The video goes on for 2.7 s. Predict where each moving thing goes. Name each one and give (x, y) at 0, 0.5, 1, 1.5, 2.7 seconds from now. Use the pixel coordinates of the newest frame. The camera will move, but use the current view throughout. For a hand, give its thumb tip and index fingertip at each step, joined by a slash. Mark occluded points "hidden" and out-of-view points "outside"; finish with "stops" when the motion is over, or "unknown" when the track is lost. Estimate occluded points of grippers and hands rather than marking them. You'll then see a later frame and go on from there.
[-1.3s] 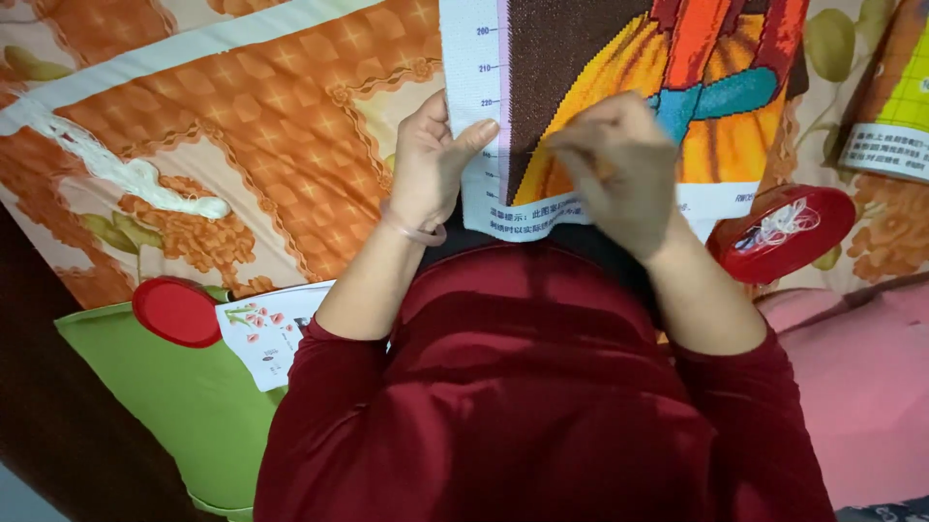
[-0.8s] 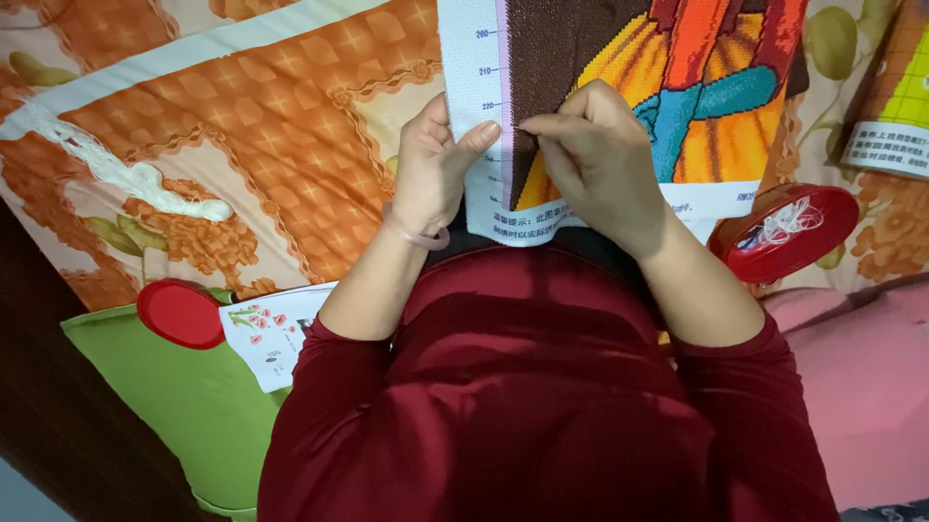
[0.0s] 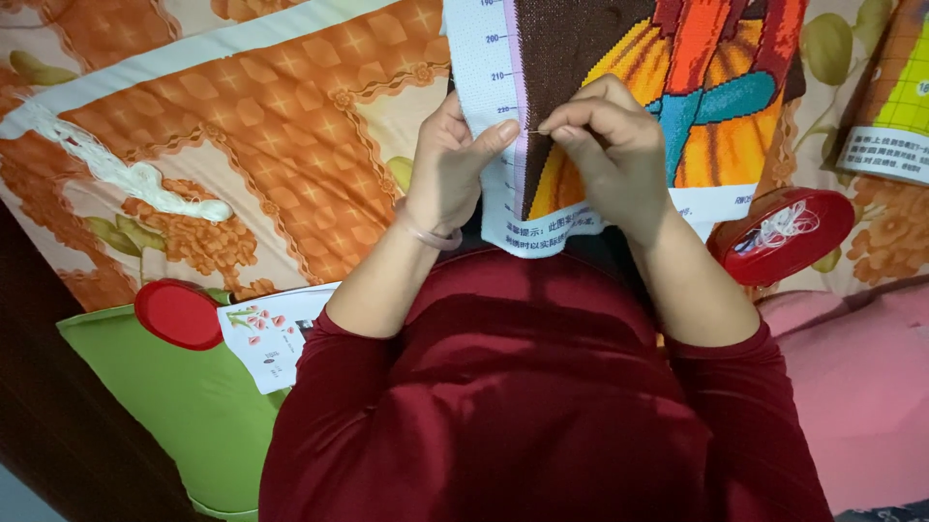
left hand: (514, 129)/(504, 86) (524, 135)/(515, 101) (510, 121)/(500, 77) (513, 126)/(503, 80) (522, 130)/(512, 94)
right hand: (556, 125)/(545, 125) (535, 136)/(527, 123) (873, 51)/(861, 113) (561, 131)/(541, 127) (563, 128)/(550, 130)

